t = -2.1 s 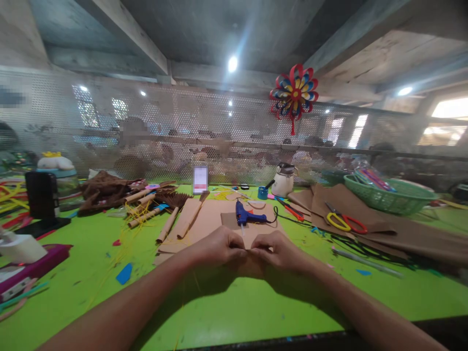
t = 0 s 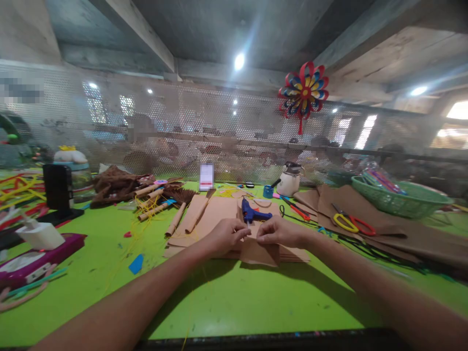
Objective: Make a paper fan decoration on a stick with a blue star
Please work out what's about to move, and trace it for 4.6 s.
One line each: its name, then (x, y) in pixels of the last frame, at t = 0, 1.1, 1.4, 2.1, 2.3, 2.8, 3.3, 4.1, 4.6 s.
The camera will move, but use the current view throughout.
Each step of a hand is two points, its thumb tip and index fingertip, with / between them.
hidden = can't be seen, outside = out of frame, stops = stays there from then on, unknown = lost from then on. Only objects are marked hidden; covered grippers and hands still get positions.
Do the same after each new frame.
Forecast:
left hand: (250, 231)/(249, 238) (250, 241)/(249, 244) (248, 242)/(248, 245) (245, 243)/(247, 248) (244, 242)/(248, 247) (243, 245)/(245, 247) (256, 237)/(244, 249) (256, 241)/(257, 243) (252, 246)/(248, 249)
right hand: (259, 243)/(265, 248) (259, 243)/(258, 246) (260, 243)/(261, 246) (263, 248)/(267, 248) (270, 247)/(270, 248) (271, 246)/(272, 248) (267, 244)/(269, 246) (264, 241)/(268, 251) (262, 250)/(257, 250)

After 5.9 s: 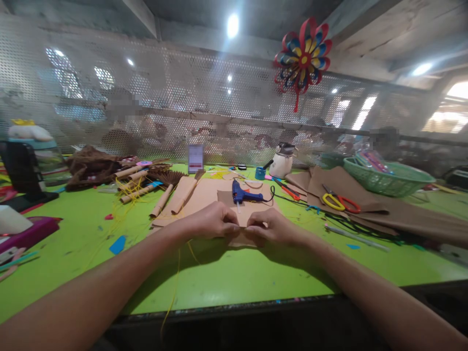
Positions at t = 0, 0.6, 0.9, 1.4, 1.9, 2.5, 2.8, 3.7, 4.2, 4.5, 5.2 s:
small brown paper sheet with pleats: (243, 236) (242, 231) (244, 229) (257, 229) (246, 228) (239, 229) stops
left hand: (238, 232)/(235, 239) (235, 228)/(228, 233) (233, 225)/(227, 229) (244, 231)/(245, 235) (239, 208)/(240, 216) (239, 222)/(235, 225) (236, 222)/(233, 224) (231, 227)/(227, 229) stops
right hand: (248, 230)/(251, 237) (253, 228)/(257, 233) (255, 226)/(260, 231) (262, 236)/(249, 224) (249, 222)/(252, 233) (242, 225)/(244, 228) (246, 224)/(245, 228) (252, 228)/(252, 230) (249, 230)/(255, 229) stops

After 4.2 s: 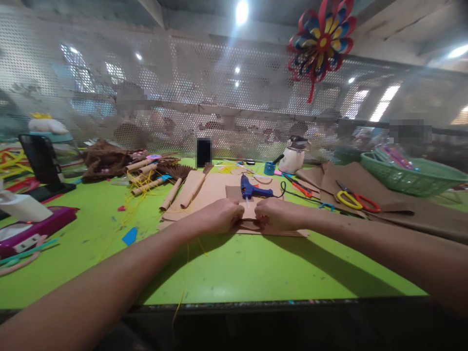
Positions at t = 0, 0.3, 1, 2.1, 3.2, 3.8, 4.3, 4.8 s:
small brown paper sheet with pleats: (249, 222) (247, 222) (248, 223) (252, 213) (255, 210) (256, 203) (263, 217) (250, 209)
left hand: (239, 222)/(236, 224) (238, 222)/(235, 224) (238, 221)/(238, 223) (252, 209)/(247, 217) (254, 208)/(246, 222) (246, 205)/(241, 215) (264, 222)/(263, 240) (252, 211)/(252, 212)
right hand: (259, 225)/(265, 224) (254, 227)/(261, 224) (255, 227)/(261, 223) (258, 207)/(258, 217) (263, 203)/(257, 211) (272, 189)/(259, 194) (270, 213)/(264, 212) (256, 214)/(255, 221)

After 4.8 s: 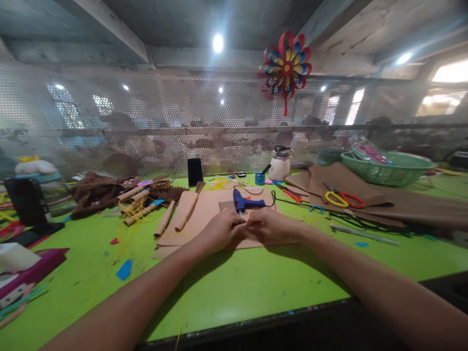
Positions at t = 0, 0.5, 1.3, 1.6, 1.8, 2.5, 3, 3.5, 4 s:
small brown paper sheet with pleats: (245, 224) (244, 236) (242, 237) (242, 237) (241, 237) (241, 237) (243, 230) (240, 238) (240, 234)
left hand: (246, 226)/(247, 227) (241, 231)/(242, 233) (239, 233)/(239, 237) (237, 234)/(235, 238) (236, 234)/(235, 238) (239, 237)/(231, 243) (238, 241)/(231, 243) (228, 242)/(226, 244) (240, 229)/(230, 243)
right hand: (250, 229)/(251, 236) (249, 231)/(248, 236) (246, 232)/(247, 235) (249, 231)/(248, 235) (249, 233)/(248, 234) (249, 232)/(249, 235) (256, 236)/(254, 237) (251, 242)/(255, 242) (248, 241)/(247, 237)

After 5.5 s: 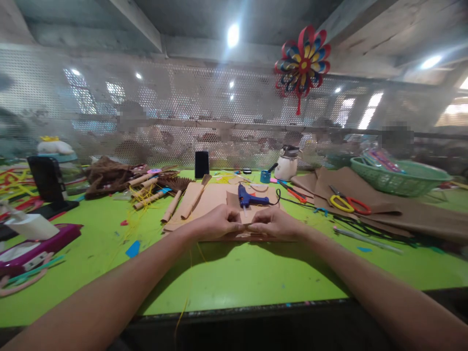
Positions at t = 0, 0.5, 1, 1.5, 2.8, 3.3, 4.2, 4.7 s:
small brown paper sheet with pleats: (246, 220) (245, 220) (254, 220) (259, 225) (246, 231) (248, 230) (249, 225) (250, 226)
left hand: (245, 228)/(237, 233) (236, 226)/(234, 229) (243, 226)/(244, 226) (255, 237)/(262, 240) (246, 228)/(243, 231) (243, 227)/(244, 231) (238, 233)/(235, 234) (241, 235)/(237, 235)
right hand: (252, 228)/(258, 234) (254, 222)/(257, 235) (263, 226)/(247, 210) (264, 228)/(258, 229) (249, 229)/(247, 232) (252, 231)/(251, 233) (261, 236)/(263, 235) (260, 235)/(263, 237)

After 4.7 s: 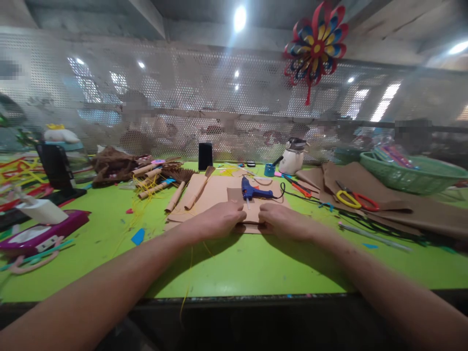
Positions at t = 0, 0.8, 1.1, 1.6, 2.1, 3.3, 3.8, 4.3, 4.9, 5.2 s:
small brown paper sheet with pleats: (252, 218) (251, 214) (252, 216) (250, 215) (251, 223) (249, 210) (246, 208) (259, 209) (248, 217) (246, 221)
left hand: (242, 227)/(239, 227) (250, 216)/(248, 224) (253, 218)/(251, 223) (253, 215)/(243, 231) (251, 221)/(244, 229) (246, 218)/(239, 228) (241, 215)/(233, 223) (251, 221)/(251, 231) (250, 209)/(251, 213) (241, 219)/(237, 227)
right hand: (262, 228)/(265, 229) (253, 220)/(248, 213) (252, 214)/(256, 223) (253, 219)/(246, 213) (254, 222)/(258, 233) (256, 213)/(261, 221) (258, 212)/(258, 217) (261, 215)/(254, 213) (252, 218)/(256, 222) (253, 222)/(252, 226)

